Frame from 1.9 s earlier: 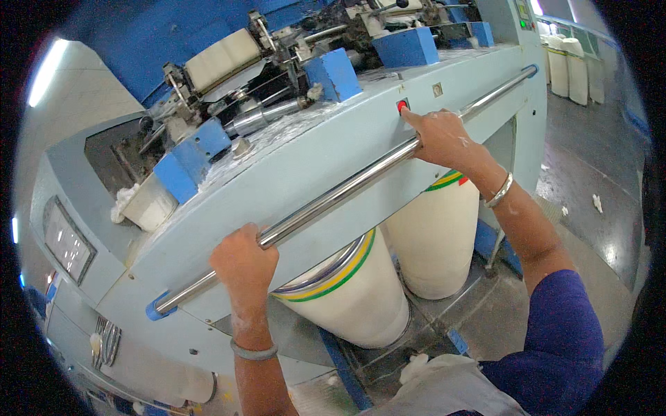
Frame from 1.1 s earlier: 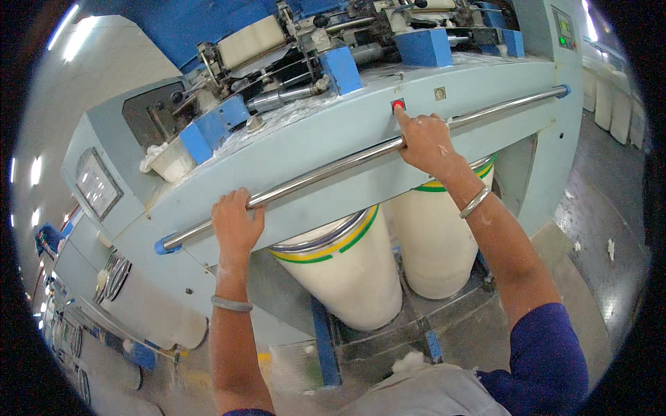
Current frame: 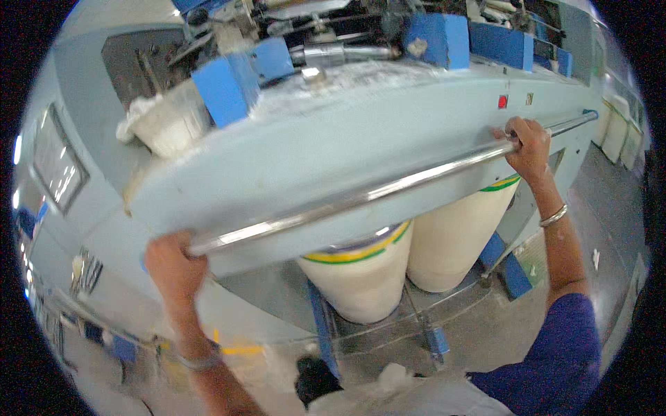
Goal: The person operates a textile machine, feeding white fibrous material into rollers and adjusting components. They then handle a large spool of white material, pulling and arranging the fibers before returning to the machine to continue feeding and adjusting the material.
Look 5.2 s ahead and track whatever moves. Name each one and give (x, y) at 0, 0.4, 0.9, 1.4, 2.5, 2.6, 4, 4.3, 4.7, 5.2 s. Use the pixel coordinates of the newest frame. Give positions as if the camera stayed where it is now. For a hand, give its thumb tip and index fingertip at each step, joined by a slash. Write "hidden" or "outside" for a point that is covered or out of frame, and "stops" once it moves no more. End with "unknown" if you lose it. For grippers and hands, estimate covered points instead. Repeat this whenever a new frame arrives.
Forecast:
small round metal funnel: hidden hidden (283, 28) (283, 28) (283, 28) (283, 28) (283, 28) (283, 28) (283, 28) (269, 13)
left hand: (191, 252)/(185, 249) (221, 265)/(210, 257) (228, 274)/(209, 263) (142, 66)/(148, 65) outside outside outside outside outside outside
right hand: (503, 136)/(511, 134) (520, 173)/(520, 159) (508, 185)/(507, 168) (292, 4)/outside outside outside outside outside outside (276, 39)/(281, 35)

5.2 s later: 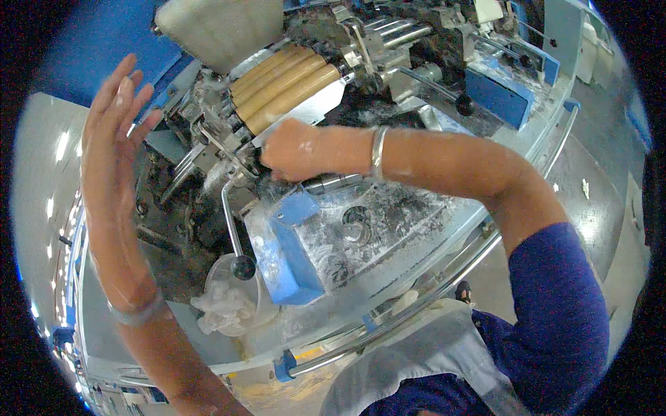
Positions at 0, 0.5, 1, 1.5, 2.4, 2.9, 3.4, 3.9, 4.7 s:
small round metal funnel: (264, 161) (391, 212) (398, 197) stops
long silver metal guide plate: (310, 110) (310, 110) (297, 124) (446, 208) (376, 242) stops
left hand: (125, 80)/(133, 66) (256, 169)/(259, 151) (244, 130)/(264, 122) (242, 111)/(259, 111) (328, 172)/(314, 158) (323, 161)/(324, 162) (320, 172)/(311, 150) (309, 156)/(295, 142) (279, 137)/(274, 130)
right hand: (277, 169)/(277, 159) (396, 222)/(376, 206) (307, 122)/(305, 109) (447, 218)/(467, 181) (412, 173)/(407, 146) (366, 138)/(362, 132) (351, 144)/(352, 143) (359, 153)/(363, 150) (308, 144)/(302, 116)

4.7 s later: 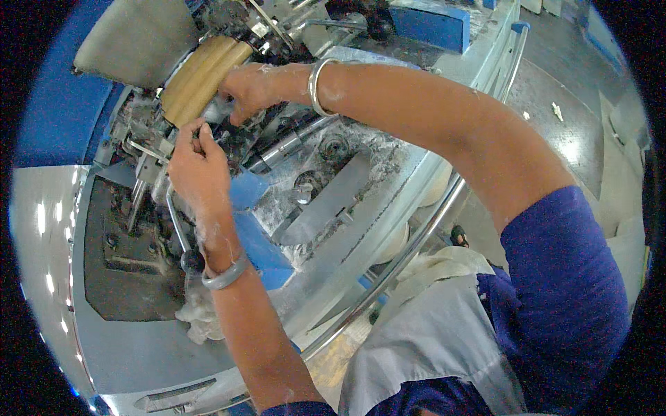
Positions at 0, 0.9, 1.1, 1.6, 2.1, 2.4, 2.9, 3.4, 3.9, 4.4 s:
dark metal cover plate with hole: (255, 130) (255, 130) (255, 130) (286, 105) (314, 144) (327, 147) (325, 160) stops
white cotton fiber bunch: (219, 110) (236, 88) (236, 88) (236, 88) (236, 88) (236, 88) (250, 95) (253, 106) (212, 37) (232, 117)
left hand: (205, 126)/(200, 122) (246, 153)/(245, 141) (246, 145)/(245, 128) (258, 147)/(255, 125) (317, 179)/(308, 159) (340, 202)/(324, 173) (261, 121)/(246, 108) (250, 91)/(250, 95) (247, 62)/(242, 59) (391, 91)/(385, 83)
right hand: (241, 125)/(231, 101) (373, 107)/(371, 97) (360, 120)/(358, 111) (358, 113)/(350, 97) (441, 78)/(428, 64) (441, 51)/(440, 48) (416, 61)/(414, 55) (398, 9)/(406, 12) (258, 109)/(249, 106) (275, 88)/(271, 90)

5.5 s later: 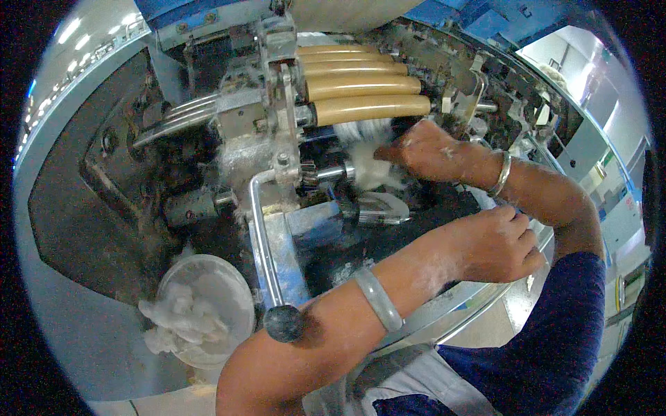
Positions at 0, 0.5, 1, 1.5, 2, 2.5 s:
left hand: (516, 258)/(513, 252) (517, 265)/(517, 256) (509, 274)/(510, 265) (512, 265)/(512, 258) stops
right hand: (404, 154)/(379, 145) (391, 166)/(385, 163) (392, 174)/(368, 159) (400, 164)/(379, 152) (398, 170)/(372, 155) (409, 174)/(388, 162)

